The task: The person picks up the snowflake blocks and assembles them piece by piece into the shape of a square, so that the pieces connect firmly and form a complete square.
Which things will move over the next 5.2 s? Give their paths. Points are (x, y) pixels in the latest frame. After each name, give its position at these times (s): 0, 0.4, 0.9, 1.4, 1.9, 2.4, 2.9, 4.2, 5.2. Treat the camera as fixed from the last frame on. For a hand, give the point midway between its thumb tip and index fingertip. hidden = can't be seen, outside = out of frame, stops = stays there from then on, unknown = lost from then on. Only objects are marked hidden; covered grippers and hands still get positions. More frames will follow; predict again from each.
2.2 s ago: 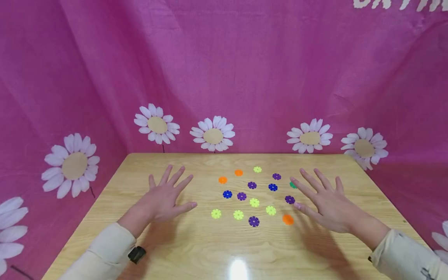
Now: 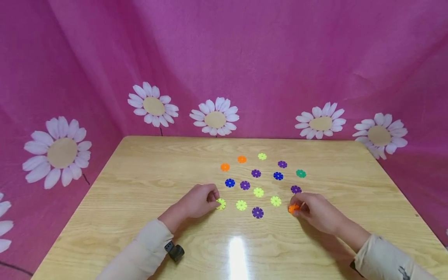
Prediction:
yellow snowflake block: (221, 204) (231, 195) (248, 197) (248, 196) (248, 195) (248, 196) (246, 194) (242, 190) (242, 191)
orange snowflake block: (293, 208) (281, 202) (268, 199) (258, 198) (255, 196) (255, 196) (255, 193) (252, 190) (252, 190)
yellow snowflake block: (276, 201) (276, 201) hidden hidden hidden hidden hidden (277, 200) (266, 193)
left hand: (222, 199) (234, 189) (249, 190) (248, 189) (248, 190) (249, 192) (247, 189) (244, 186) (243, 187)
right hand: (292, 207) (281, 201) (269, 198) (260, 197) (259, 197) (259, 197) (263, 193) (279, 198) (271, 188)

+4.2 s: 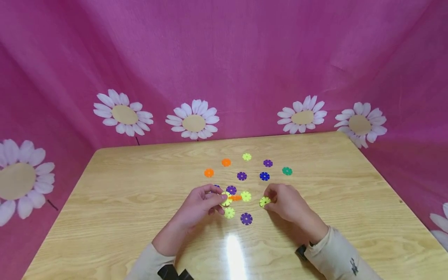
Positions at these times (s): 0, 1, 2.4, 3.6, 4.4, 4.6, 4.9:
yellow snowflake block: (226, 199) (226, 199) (230, 203) (232, 209) (231, 206) (229, 203) (225, 207)
orange snowflake block: (236, 198) (236, 198) (240, 202) (242, 209) (241, 206) (239, 205) (236, 208)
yellow snowflake block: (265, 202) (252, 198) (251, 206) (253, 210) (251, 208) (249, 207) (247, 210)
left hand: (228, 193) (228, 194) (232, 198) (234, 203) (235, 200) (239, 197) (245, 202)
right hand: (266, 200) (257, 192) (253, 198) (255, 202) (252, 199) (251, 198) (250, 201)

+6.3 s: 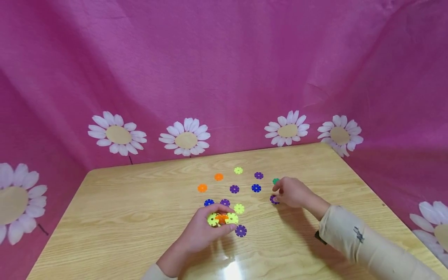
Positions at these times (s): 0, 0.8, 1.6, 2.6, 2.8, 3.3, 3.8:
purple snowflake block: (274, 200) (273, 199) (256, 201) (240, 212) stops
right hand: (274, 194) (274, 195) (258, 197) (244, 209) (243, 210) (242, 212) (241, 214)

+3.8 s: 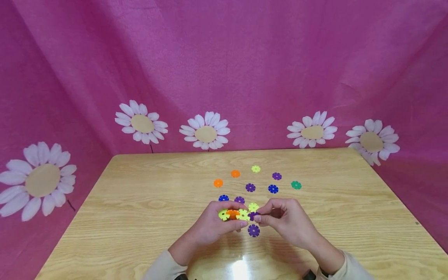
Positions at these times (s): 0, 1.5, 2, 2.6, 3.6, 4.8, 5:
green snowflake block: (296, 185) (296, 185) (296, 185) (296, 185) (294, 186) (264, 200) (262, 204)
right hand: (257, 215) (256, 211) (273, 190) (296, 180) (296, 183) (271, 195) (270, 199)

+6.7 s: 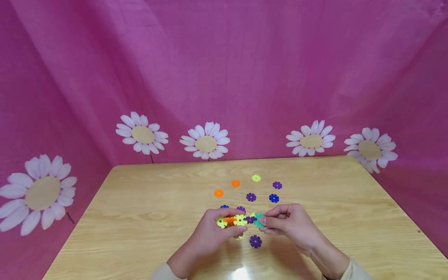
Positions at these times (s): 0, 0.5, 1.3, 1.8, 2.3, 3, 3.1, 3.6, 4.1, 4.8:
yellow snowflake block: (222, 222) (232, 238) (233, 260) (233, 259) (230, 258) (228, 258) (228, 258) (227, 258) (227, 254) (227, 250)
orange snowflake block: (230, 220) (240, 231) (237, 250) (238, 247) (235, 246) (234, 247) (233, 247) (233, 248) (232, 243) (230, 239)
yellow snowflake block: (240, 221) (247, 226) (244, 241) (243, 239) (241, 239) (240, 240) (239, 240) (240, 241) (237, 237) (236, 233)
green snowflake block: (260, 221) (262, 216) (250, 221) (248, 220) (246, 220) (245, 222) (245, 222) (245, 223) (242, 218) (240, 215)
right hand: (263, 216) (266, 211) (261, 213) (280, 193) (276, 192) (274, 196) (274, 196) (274, 194) (272, 192) (272, 200)

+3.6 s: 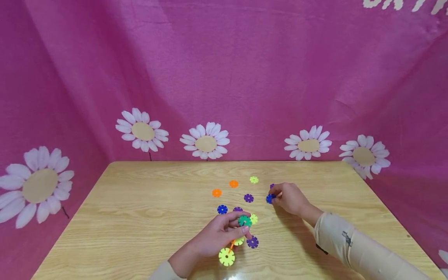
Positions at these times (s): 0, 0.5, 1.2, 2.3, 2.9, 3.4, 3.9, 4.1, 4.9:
yellow snowflake block: (226, 257) (226, 253) (225, 249) (225, 251) (229, 252) (232, 256) (248, 266) (243, 261) (243, 266)
orange snowflake block: (232, 247) (231, 242) (229, 238) (228, 240) (232, 241) (235, 245) (247, 254) (244, 250) (240, 254)
green snowflake block: (244, 222) (241, 217) (239, 215) (238, 214) (241, 215) (243, 215) (241, 219) (242, 217) (235, 223)
blue snowflake block: (270, 199) (268, 197) (268, 205) (256, 216) (254, 218) (252, 217) (251, 217) (252, 216) (246, 222)
right hand: (272, 195) (270, 193) (270, 201) (258, 213) (257, 216) (256, 217) (255, 215) (256, 213) (257, 211)

